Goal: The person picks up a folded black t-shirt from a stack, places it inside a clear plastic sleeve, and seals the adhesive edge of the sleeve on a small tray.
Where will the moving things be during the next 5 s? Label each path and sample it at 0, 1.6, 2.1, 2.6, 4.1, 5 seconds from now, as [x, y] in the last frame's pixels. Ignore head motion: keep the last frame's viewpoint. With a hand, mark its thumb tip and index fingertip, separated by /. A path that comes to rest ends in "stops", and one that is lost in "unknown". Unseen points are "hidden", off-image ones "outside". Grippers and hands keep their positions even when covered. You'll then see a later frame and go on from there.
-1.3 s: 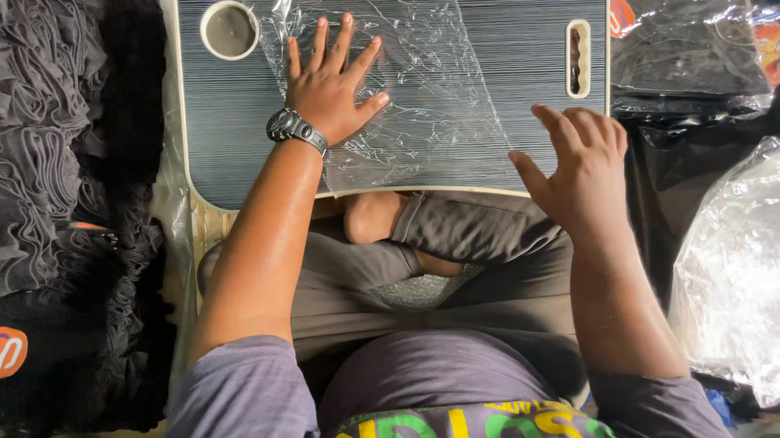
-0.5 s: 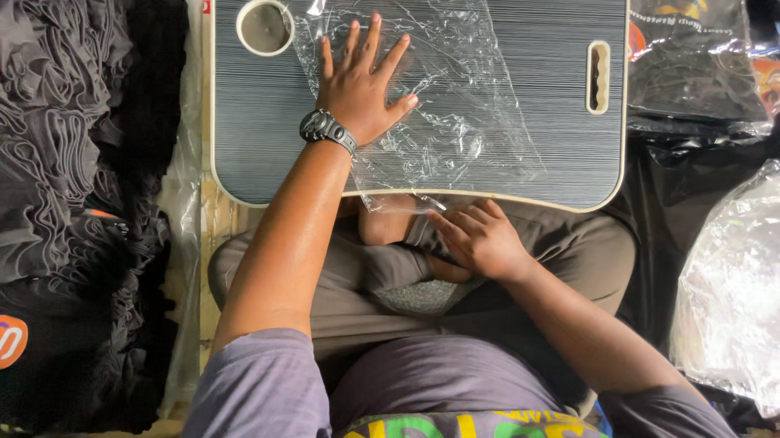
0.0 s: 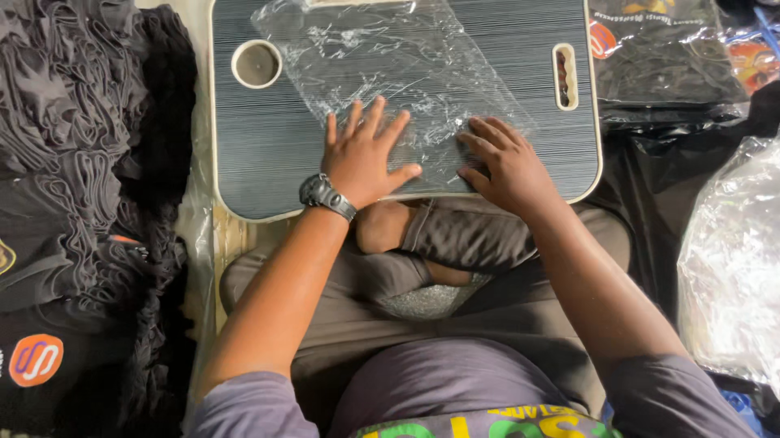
clear plastic sleeve: [396, 88] [434, 77] [434, 77] [434, 77] [434, 77] [413, 78]
folded black printed t-shirt: hidden hidden outside [387, 274] [469, 239] [491, 214]
right hand: [463, 175]/[464, 140] [120, 287]/[92, 276] outside [410, 292]/[402, 274] [497, 257]/[509, 267] [500, 211]/[509, 208]

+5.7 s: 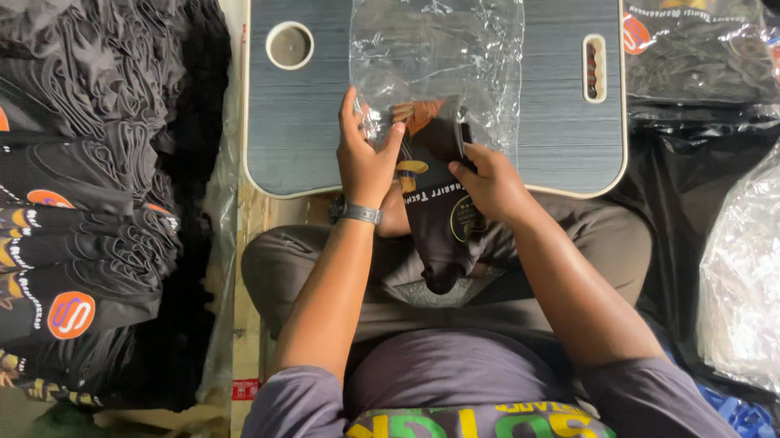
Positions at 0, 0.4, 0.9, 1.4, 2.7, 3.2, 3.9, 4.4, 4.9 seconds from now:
clear plastic sleeve: [436, 67] [438, 68] [406, 54] [474, 88] [437, 86] [431, 97] [439, 96] [433, 89] [421, 69]
folded black printed t-shirt: [439, 189] [448, 191] [446, 191] [454, 136] [413, 117] [403, 131] [413, 126] [417, 128] [429, 111]
left hand: [400, 130]/[348, 93] [384, 153]/[383, 128] [418, 192]/[388, 116] [442, 233]/[449, 113] [394, 165]/[399, 147] [348, 113]/[345, 122] [380, 82]/[366, 115] [385, 109]/[383, 118] [386, 94]/[378, 87]
right hand: [451, 169]/[451, 164] [457, 176]/[453, 164] [455, 195]/[464, 193] [460, 200]/[452, 177] [406, 111]/[408, 90] [404, 136]/[389, 128] [420, 114]/[415, 121] [435, 121]/[422, 108] [478, 133]/[465, 74]

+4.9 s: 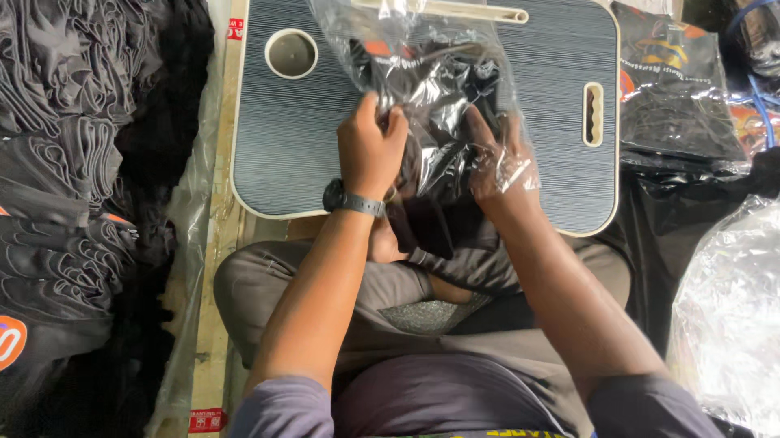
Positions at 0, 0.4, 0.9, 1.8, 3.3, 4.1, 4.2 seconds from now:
clear plastic sleeve: [433, 97] [436, 82] [438, 85] [429, 78] [440, 83] [437, 91] [439, 91]
folded black printed t-shirt: [436, 140] [439, 111] [440, 113] stops
left hand: [396, 119]/[385, 111] [375, 73]/[341, 57] [363, 192]/[355, 154] [424, 158]/[427, 125] [364, 185]/[348, 192] [378, 189]/[381, 181] [378, 195]/[383, 181]
right hand: [481, 166]/[474, 107] [422, 177]/[443, 132] [377, 238]/[373, 215] [444, 205]/[441, 163] [411, 263]/[408, 180] [416, 223]/[405, 182] [421, 211]/[412, 177]

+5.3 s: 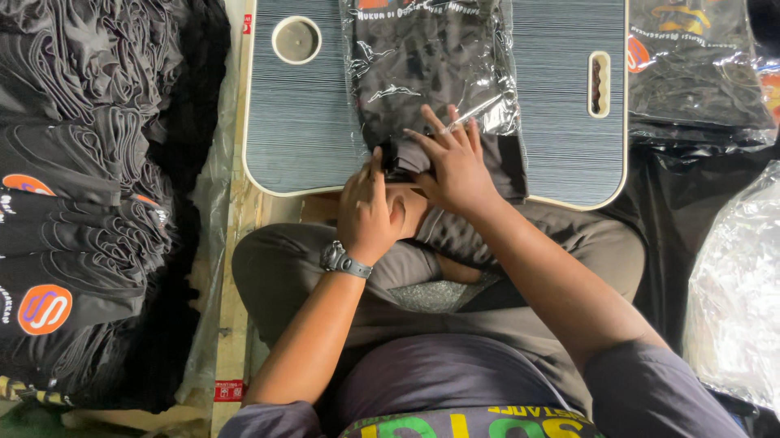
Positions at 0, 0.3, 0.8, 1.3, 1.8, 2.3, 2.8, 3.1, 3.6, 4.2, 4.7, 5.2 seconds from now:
clear plastic sleeve: [431, 66] [419, 66] [411, 62] [412, 63] [408, 56] [401, 52] [414, 58] [412, 59] [424, 65] [429, 70] [430, 67] [429, 63]
folded black printed t-shirt: [436, 91] [426, 85] [412, 56] [412, 67] [413, 64] [408, 63] [420, 66] [412, 60] [424, 68] [429, 70] [430, 67] [429, 63]
left hand: [401, 203]/[380, 154] [392, 212]/[382, 172] [381, 212]/[391, 184] [384, 216]/[386, 188] [413, 112]/[423, 91] [440, 135]/[455, 118] [429, 134]/[433, 109] [441, 150]/[448, 132] [392, 162]/[394, 135] [364, 190]/[364, 184] [354, 164]/[353, 166] [351, 158]/[341, 137]
right hand: [419, 187]/[408, 139] [432, 183]/[412, 123] [399, 138]/[394, 69] [415, 171]/[395, 95] [409, 96]/[423, 45] [388, 4]/outside [423, 152]/[408, 111] [401, 135]/[386, 97] [444, 188]/[466, 129] [507, 190]/[505, 184] [519, 154]/[518, 149] [533, 137]/[529, 121]

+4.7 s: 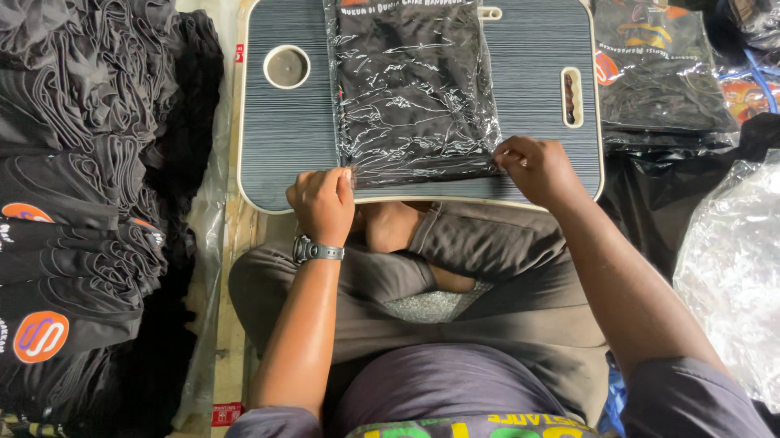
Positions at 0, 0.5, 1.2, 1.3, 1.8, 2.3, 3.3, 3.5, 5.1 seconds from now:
clear plastic sleeve: [414, 88] [413, 85] [419, 93] [424, 92] [423, 100] [427, 103] [424, 101] [432, 100] hidden
folded black printed t-shirt: [414, 88] [413, 85] [419, 90] [424, 90] [423, 100] [427, 103] [424, 101] [432, 100] hidden
left hand: [346, 181]/[345, 183] [343, 176]/[332, 156] [395, 218]/[391, 171] [396, 220]/[396, 175] [424, 91]/[396, 52] [421, 89]/[405, 55] [369, 74]/[366, 52] [369, 115]/[348, 87] [472, 143]/[473, 112]
right hand: [503, 165]/[501, 161] [515, 148]/[510, 134] [450, 219]/[456, 170] [458, 217]/[468, 172] [436, 84]/[451, 34] [425, 79]/[444, 39] [453, 52]/[478, 15] [414, 220]/[407, 142] unknown

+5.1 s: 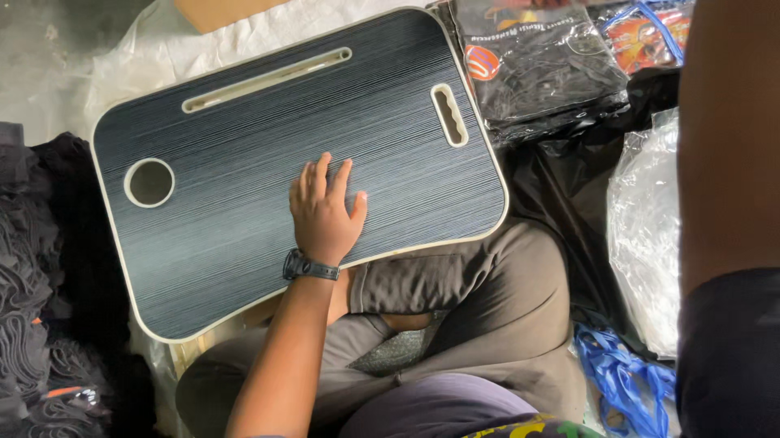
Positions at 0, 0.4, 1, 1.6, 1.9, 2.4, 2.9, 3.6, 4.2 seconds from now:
clear plastic sleeve: hidden hidden hidden [738, 245] [548, 157] [299, 176] [281, 186] [310, 171] [309, 173]
left hand: [361, 199]/[349, 169] [365, 201]/[354, 171] [366, 202]/[356, 171] [372, 207]/[363, 177] [313, 204]/[323, 180] [202, 270]/[176, 229] [229, 263]/[179, 237] [312, 224]/[294, 182] [306, 196]/[289, 163]

